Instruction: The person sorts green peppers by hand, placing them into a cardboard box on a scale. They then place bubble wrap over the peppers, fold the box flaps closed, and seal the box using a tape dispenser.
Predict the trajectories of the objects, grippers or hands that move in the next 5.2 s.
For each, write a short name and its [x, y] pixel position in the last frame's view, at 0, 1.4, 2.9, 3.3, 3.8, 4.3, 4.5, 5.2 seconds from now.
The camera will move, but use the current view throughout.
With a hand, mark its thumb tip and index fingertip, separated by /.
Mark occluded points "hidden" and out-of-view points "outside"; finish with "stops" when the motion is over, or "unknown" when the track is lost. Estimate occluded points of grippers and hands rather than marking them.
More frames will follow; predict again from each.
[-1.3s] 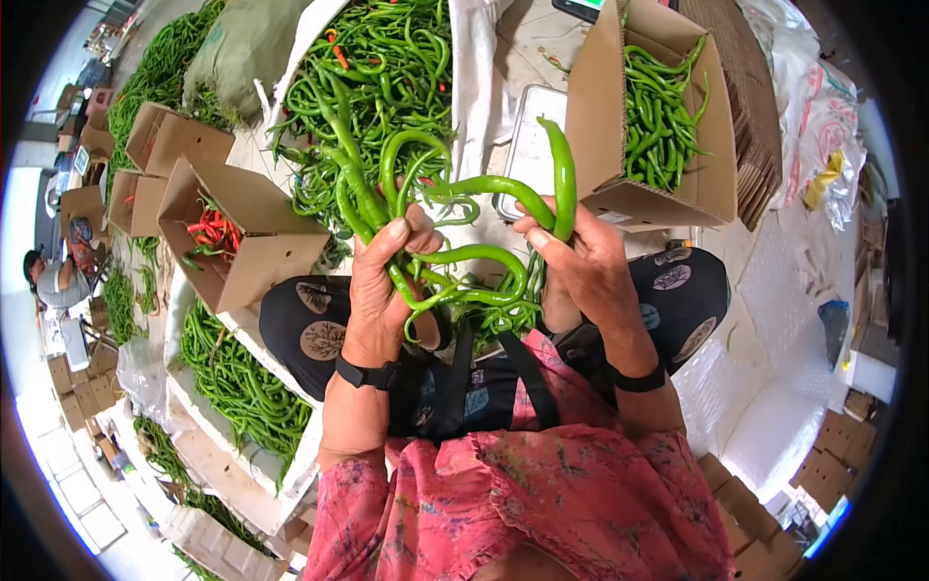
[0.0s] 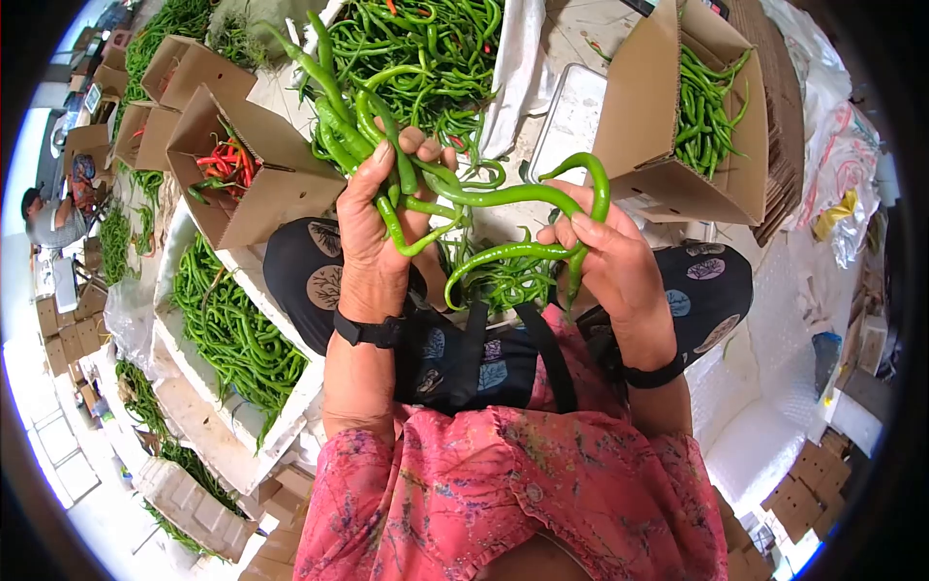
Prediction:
bunch of green peppers: [370, 153] [436, 175] [453, 216] [414, 211] [468, 244] [459, 194] [470, 191] [466, 220]
small bunch of green peppers: [569, 211] [664, 210] [612, 202] [610, 207] [621, 254] [736, 138] hidden hidden
left hand: [378, 149]/[397, 133] [468, 176]/[471, 161] [490, 212]/[491, 193] [461, 218]/[462, 198] [500, 263]/[493, 240] [492, 211]/[490, 188] [490, 204]/[509, 175] [474, 225]/[498, 203]
right hand: [583, 216]/[547, 188] [655, 210]/[640, 191] [599, 214]/[582, 190] [593, 249]/[578, 224] [607, 277]/[614, 239] [778, 133]/[769, 130] [765, 177]/[739, 152] [611, 185]/[592, 189]

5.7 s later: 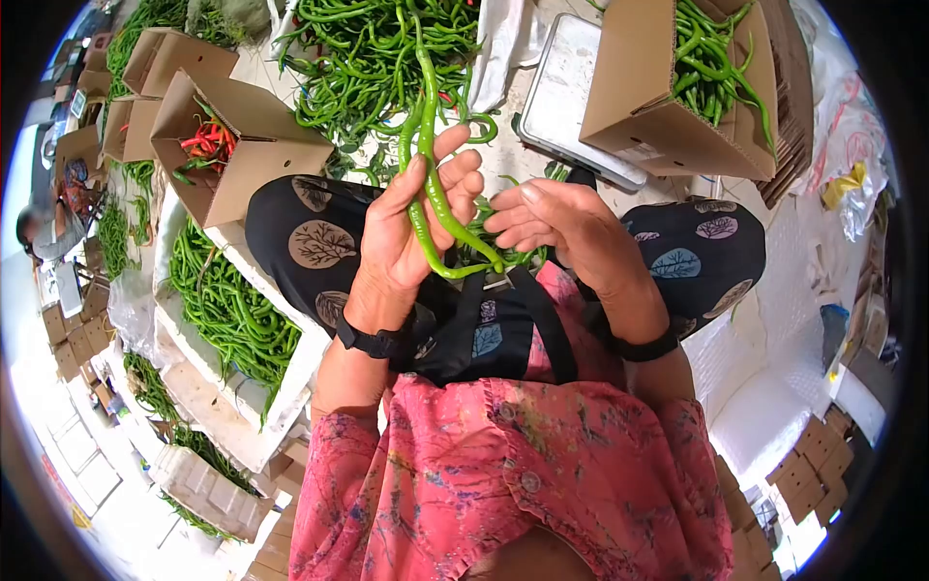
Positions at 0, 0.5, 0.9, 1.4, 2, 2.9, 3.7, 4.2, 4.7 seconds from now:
bunch of green peppers: [424, 182] [450, 187] [447, 240] hidden hidden hidden hidden hidden hidden
handful of curved green peppers: hidden hidden hidden hidden hidden [400, 115] [322, 51] [270, 7] [457, 147]
left hand: [407, 158]/[460, 133] [415, 154]/[469, 142] [449, 192]/[457, 169] [266, 106]/[273, 91] [378, 98]/[365, 78] [406, 151]/[397, 125] [294, 43]/[310, 30] [212, 5]/outside [394, 128]/[442, 115]
right hand: [534, 185]/[500, 209] [502, 207]/[470, 224] [505, 285]/[503, 235] [737, 68]/[737, 54] [463, 189]/[461, 176] [458, 179]/[457, 169] [462, 167]/[460, 154] [501, 100]/[492, 91] [532, 106]/[491, 104]

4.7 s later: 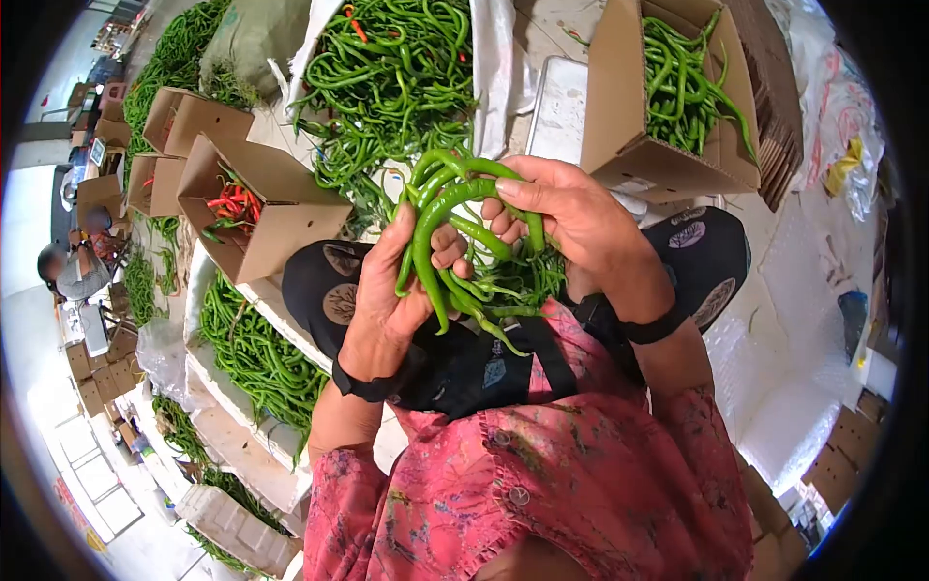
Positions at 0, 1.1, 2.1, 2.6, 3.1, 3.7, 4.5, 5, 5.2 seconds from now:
handful of curved green peppers: [453, 218] [495, 244] [585, 217] [584, 207] [495, 260] [565, 225] [619, 177] [596, 168] [599, 171]
left hand: [400, 206]/[439, 191] [456, 233]/[464, 216] [482, 257]/[490, 245] [426, 215]/[470, 196] [468, 222]/[496, 215] [503, 261]/[504, 239] [557, 229]/[574, 219] [538, 208]/[564, 208] [553, 232]/[554, 203]
right hand: [510, 177]/[478, 177] [523, 198]/[506, 193] [602, 200]/[573, 201] [556, 238]/[559, 233] [495, 304]/[505, 271] [565, 222]/[542, 205] [643, 148]/[611, 124] [623, 129]/[601, 119] [617, 131]/[600, 117]

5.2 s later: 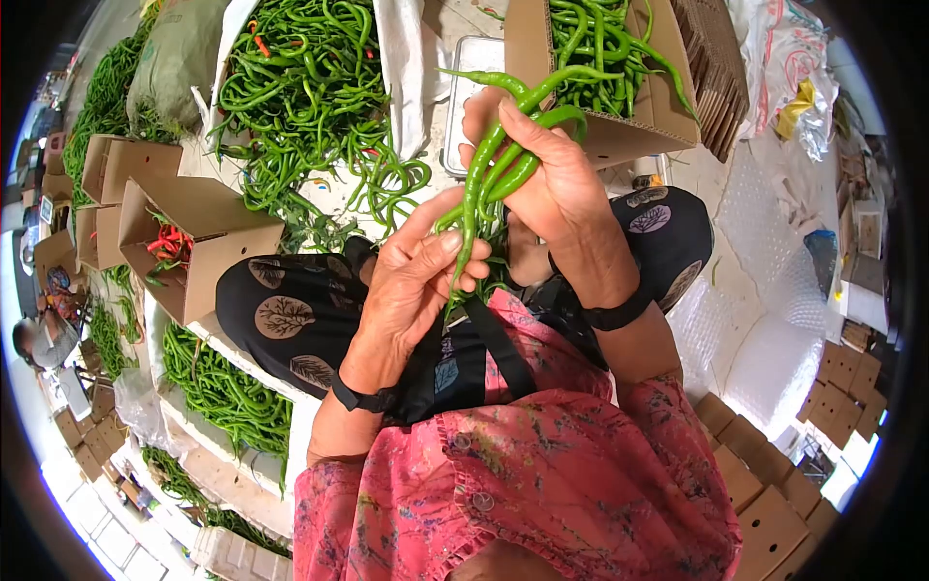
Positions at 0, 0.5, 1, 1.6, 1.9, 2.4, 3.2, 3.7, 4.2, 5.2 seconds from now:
handful of curved green peppers: [505, 153] [589, 82] [525, 19] hidden hidden hidden hidden hidden hidden hidden
few curled green peppers: hidden hidden [398, 186] [398, 186] [394, 189] [399, 187] [401, 186] [415, 168] [416, 157] [360, 134]
large bunch of green peppers with an orange one: hidden hidden hidden hidden hidden hidden hidden hidden [272, 159] [237, 150]
left hand: [453, 232]/[458, 197] [400, 266]/[407, 215] [300, 223]/[304, 214] [368, 199]/[360, 176] [354, 200]/[352, 186] [382, 207]/[384, 196] [355, 198]/[357, 184] [350, 187]/[347, 178] [290, 168]/[280, 140] [252, 149]/[246, 142]
right hand: [509, 107]/[491, 94] [597, 36]/[564, 14] [543, 104]/[541, 97] [404, 180]/[415, 163] [404, 185]/[413, 179] [399, 177]/[404, 171] [391, 176]/[395, 183] [401, 176]/[406, 186] [403, 165]/[411, 168] [347, 149]/[356, 140]

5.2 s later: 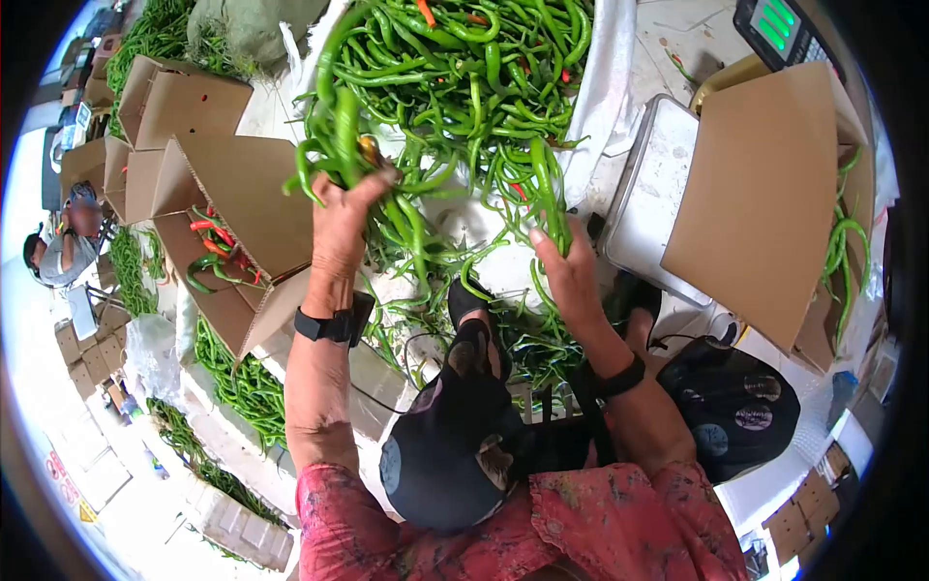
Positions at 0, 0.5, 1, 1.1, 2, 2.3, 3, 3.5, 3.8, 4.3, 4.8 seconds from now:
few curled green peppers: [547, 203] [587, 205] [735, 371] [759, 352] [746, 491] [832, 486] [842, 236] hidden hidden hidden hidden
large bunch of green peppers with an orange one: [363, 171] [469, 206] [457, 469] [451, 505] [656, 486] [623, 497] [616, 464] [659, 370] [641, 334] [639, 333] [644, 338]
long curved green pepper: hidden hidden hidden hidden hidden hidden hidden [846, 319] [853, 283] [850, 286] [849, 290]
left hand: [391, 182]/[378, 161] [547, 200]/[526, 150] [533, 482]/[493, 342] [479, 540]/[441, 397] [676, 505]/[674, 461] [632, 521]/[643, 482] [635, 483]/[638, 447] [691, 384]/[682, 342] [673, 342]/[660, 306] stops
right hand: [538, 234]/[545, 217] [567, 292]/[606, 219] [787, 351]/[763, 305] [798, 330]/[790, 290] [781, 480]/[780, 441] unknown

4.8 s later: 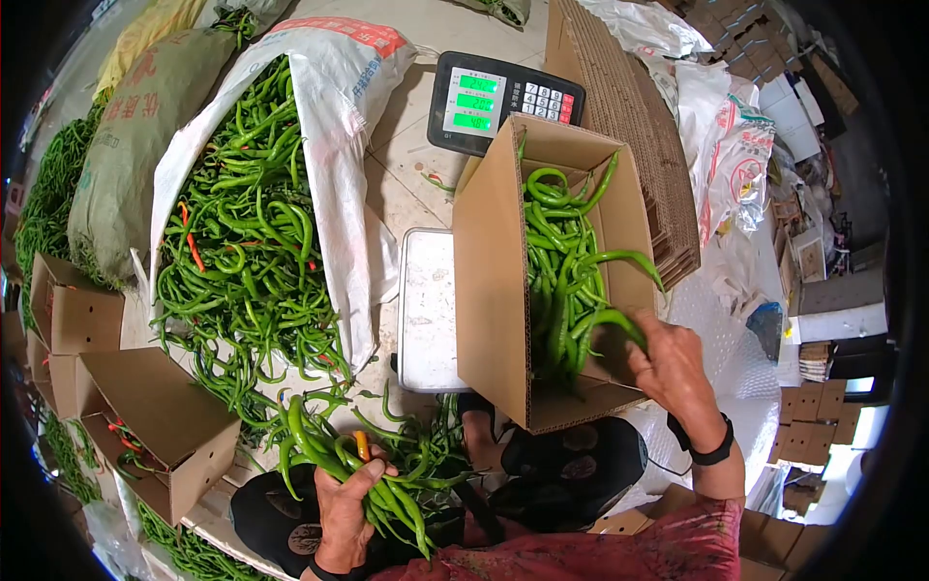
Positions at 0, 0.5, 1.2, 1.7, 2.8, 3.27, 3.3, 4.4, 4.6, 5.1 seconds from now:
large bunch of green peppers with an orange one: [351, 468] [359, 485] [349, 524] [353, 557] [353, 562] [359, 555] [358, 556] [347, 544] stops
long curved green pepper: [613, 322] [602, 290] [587, 412] [557, 518] [596, 402] [597, 370] [597, 370] hidden hidden hidden
few long green peppers: hidden hidden hidden hidden hidden hidden hidden [408, 545] [415, 548] [423, 557]
left hand: [376, 466]/[367, 443] [369, 475]/[357, 447] [336, 516]/[344, 469] [354, 557]/[350, 496] [348, 569]/[340, 508] [349, 556]/[348, 497] [348, 557]/[348, 498] [347, 536]/[341, 504] [362, 540]/[347, 500] [373, 541]/[355, 505]
right hand: [635, 347]/[637, 317] [621, 307]/[646, 259] [526, 506]/[518, 478] [404, 559]/[418, 551] [633, 420]/[623, 403] [647, 319]/[645, 299] [637, 320]/[642, 292] [404, 549]/[374, 537] [407, 556]/[383, 534] [408, 557]/[397, 554]

